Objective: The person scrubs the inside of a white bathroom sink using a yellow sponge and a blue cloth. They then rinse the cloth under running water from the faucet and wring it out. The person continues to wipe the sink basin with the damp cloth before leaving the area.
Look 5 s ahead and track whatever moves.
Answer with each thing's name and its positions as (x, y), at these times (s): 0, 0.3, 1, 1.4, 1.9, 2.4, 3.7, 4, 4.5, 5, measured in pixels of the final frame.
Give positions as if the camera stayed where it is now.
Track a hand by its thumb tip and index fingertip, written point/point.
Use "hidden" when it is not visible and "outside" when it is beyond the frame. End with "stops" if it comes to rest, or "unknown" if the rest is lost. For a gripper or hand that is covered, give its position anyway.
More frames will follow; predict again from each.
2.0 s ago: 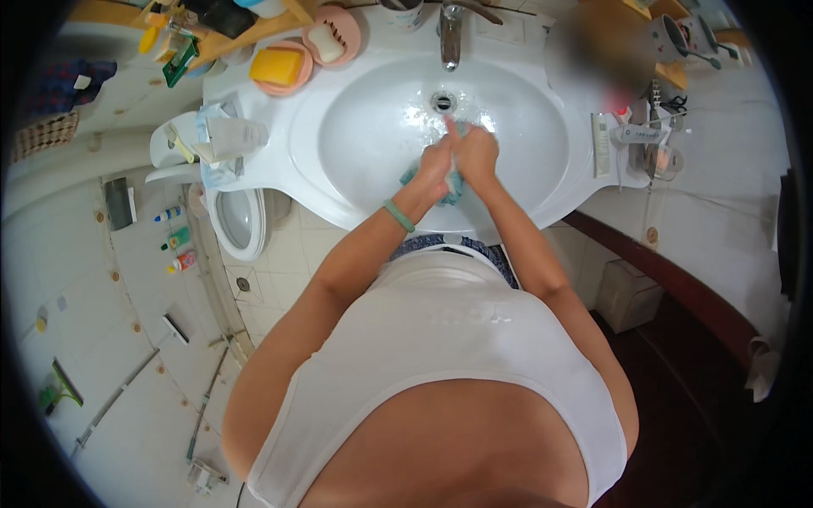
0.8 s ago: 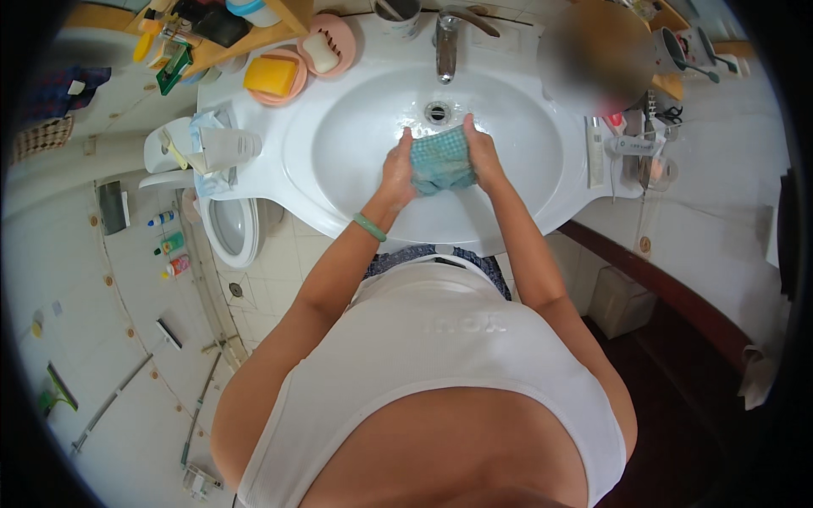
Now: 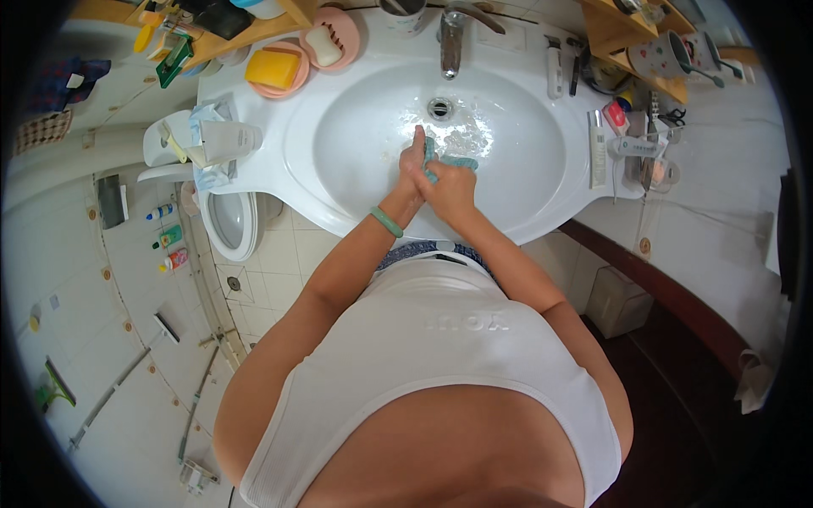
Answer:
blue checked cloth: (443, 161) (438, 146) (436, 143) (440, 156) (438, 158) (440, 169) (447, 150) (446, 140) (455, 114) (451, 145)
left hand: (418, 130)/(434, 144) (426, 139)/(442, 150) (425, 130)/(440, 142) (398, 121)/(420, 130) (419, 136)/(435, 141) (428, 132)/(446, 144) (408, 156)/(401, 138) (379, 140)/(366, 130) (362, 97)/(359, 97) (390, 155)/(380, 145)
right hand: (415, 166)/(431, 176) (422, 150)/(440, 171) (427, 140)/(437, 158) (467, 135)/(463, 140) (411, 156)/(435, 169) (444, 130)/(445, 153) (488, 147)/(486, 137) (513, 134)/(511, 123) (530, 85)/(529, 77) (506, 135)/(504, 120)

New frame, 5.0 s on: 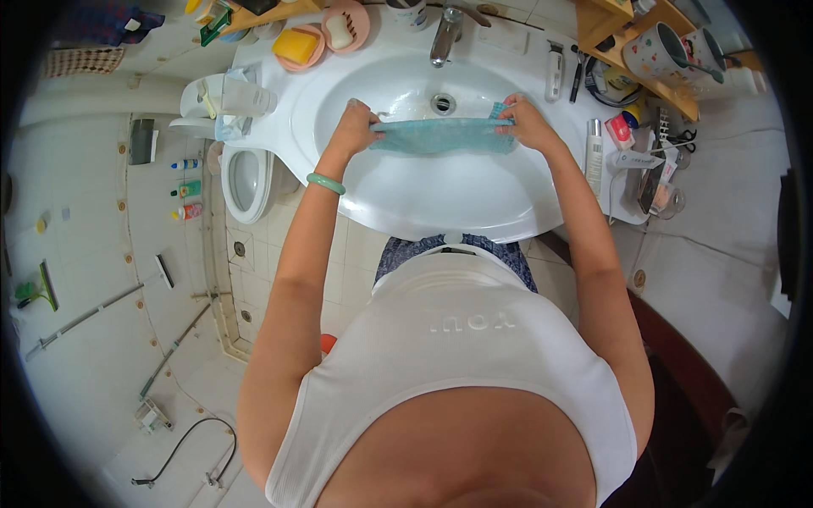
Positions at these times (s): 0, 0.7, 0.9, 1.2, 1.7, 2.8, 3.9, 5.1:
blue checked cloth: (443, 135) (434, 149) (444, 134) (444, 136) (429, 153) (450, 141) (447, 113) (444, 103)
left hand: (384, 135)/(378, 125) (388, 151)/(391, 134) (394, 128)/(399, 127) (414, 125)/(424, 119) (432, 128)/(449, 133) (438, 117)/(440, 118) (466, 80)/(464, 82) (453, 73)/(457, 80)
right hand: (499, 133)/(500, 119) (494, 154)/(486, 136) (493, 135)/(492, 125) (463, 120)/(464, 114) (430, 128)/(443, 126) (480, 119)/(492, 127) (493, 27)/(483, 45) (461, 20)/(478, 18)

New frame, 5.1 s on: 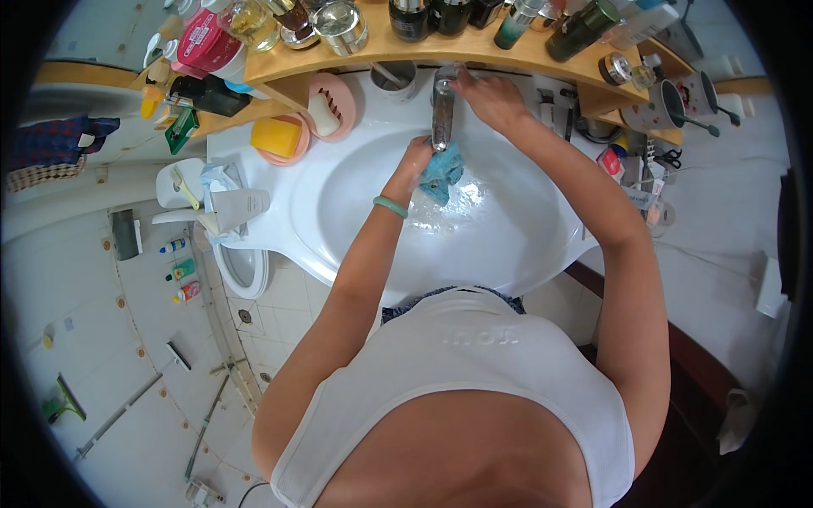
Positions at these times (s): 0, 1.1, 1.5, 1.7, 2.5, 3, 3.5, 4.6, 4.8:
blue checked cloth: (441, 173) (437, 175) (423, 194) (421, 189) (433, 182) (435, 171) (414, 178) (441, 183) (429, 180)
chrome faucet lever handle: (457, 77) (469, 83) stops
left hand: (446, 139)/(449, 144) (436, 152)/(432, 152) (411, 190)/(404, 182) (410, 183)/(404, 177) (440, 148)/(442, 133) (438, 149)/(441, 138) (411, 164)/(410, 159) (432, 160)/(443, 158) (431, 168)/(441, 162)
right hand: (454, 89)/(468, 81) (468, 137)/(466, 138) (404, 138)/(411, 153) (405, 135)/(410, 151) (438, 99)/(437, 69) (482, 115)/(482, 92) (414, 135)/(409, 145) (431, 155)/(440, 146) (410, 184)/(419, 172)

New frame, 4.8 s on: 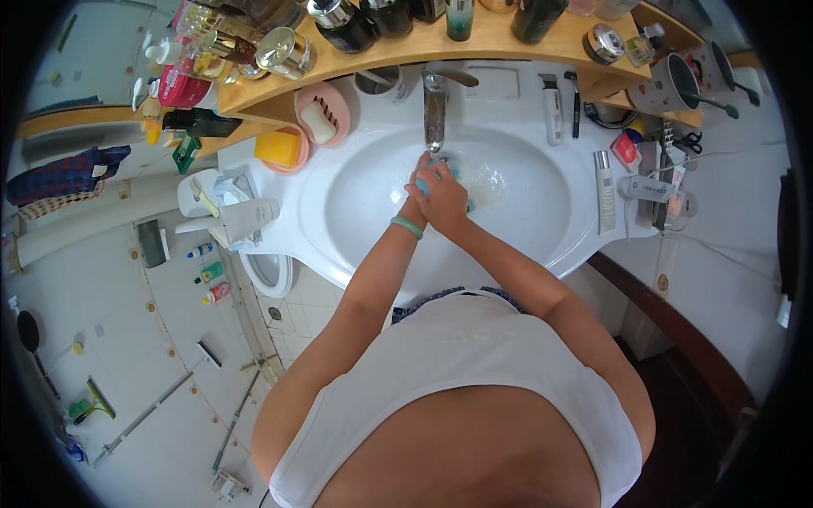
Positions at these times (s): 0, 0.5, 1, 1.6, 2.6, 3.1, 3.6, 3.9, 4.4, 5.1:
blue checked cloth: (434, 178) (436, 175) (431, 168) (433, 167) (450, 170) (433, 169) (431, 165) (423, 162) (444, 172) (431, 171)
left hand: (438, 165)/(447, 157) (421, 157)/(427, 156) (411, 165)/(409, 157) (434, 168)/(420, 160) (434, 160)/(438, 160) (404, 151)/(406, 153) (390, 170)/(391, 166) (386, 165)/(394, 163) (428, 151)/(444, 154) (406, 147)/(421, 148)
right hand: (413, 184)/(422, 171) (442, 172)/(443, 151) (441, 169)/(439, 154) (440, 154)/(437, 162) (452, 156)/(448, 152) (457, 170)/(462, 148) (452, 149)/(453, 146) (452, 151)/(451, 143) (431, 160)/(444, 156) (432, 157)/(436, 146)

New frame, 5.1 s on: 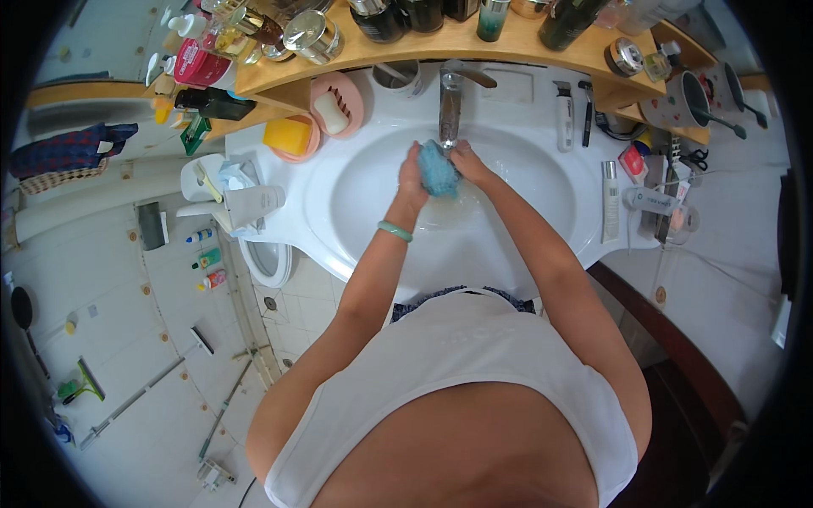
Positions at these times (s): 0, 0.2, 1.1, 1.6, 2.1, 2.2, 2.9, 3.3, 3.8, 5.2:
blue checked cloth: (438, 170) (425, 163) (439, 172) (448, 192) (420, 154) (424, 157) (447, 162) (437, 168) (445, 170) (422, 170)
left hand: (415, 145)/(430, 146) (389, 147)/(396, 145) (440, 152)/(456, 154) (435, 150)/(451, 150) (393, 156)/(382, 146) (395, 152)/(396, 146) (437, 149)/(453, 148) (433, 149)/(450, 150) (423, 175)/(409, 157) (379, 171)/(369, 147)
right hand: (441, 157)/(444, 146) (453, 170)/(454, 147) (427, 176)/(433, 165) (432, 157)/(444, 152) (459, 157)/(458, 136) (459, 155)/(454, 137) (434, 162)/(444, 153) (428, 167)/(438, 155) (469, 144)/(460, 157) (468, 173)/(465, 156)

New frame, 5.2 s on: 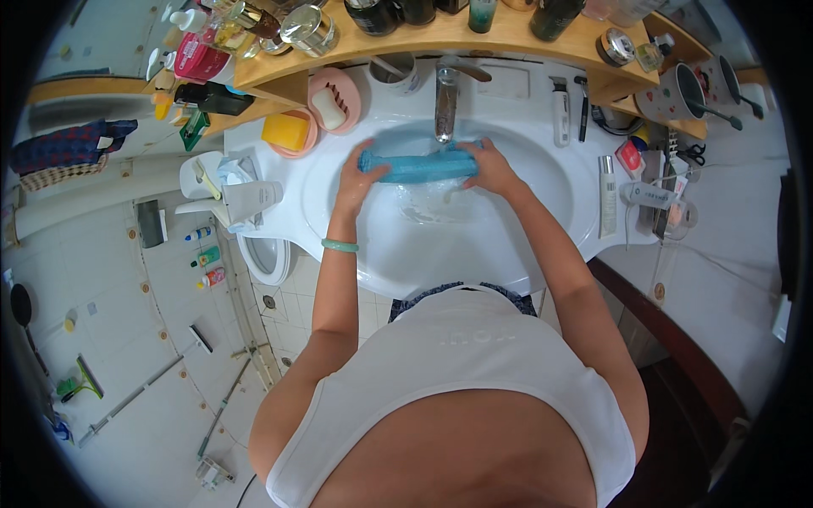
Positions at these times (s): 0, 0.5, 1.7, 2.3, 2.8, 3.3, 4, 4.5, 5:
blue checked cloth: (419, 165) (436, 162) (435, 206) (397, 227) (416, 191) (436, 160) (450, 168) (446, 170) (453, 173)
left hand: (377, 165)/(367, 142) (407, 142)/(436, 149) (425, 180)/(441, 189) (395, 201)/(413, 205) (395, 177)/(407, 175) (417, 142)/(432, 142) (435, 143)/(449, 143) (425, 155)/(426, 149) (447, 168)/(442, 160)
right hand: (466, 169)/(462, 152) (436, 164)/(438, 146) (422, 227)/(413, 217) (379, 235)/(380, 227) (427, 165)/(421, 156) (431, 169)/(440, 156) (452, 144)/(456, 140) (449, 160)/(454, 151) (460, 144)/(448, 155)

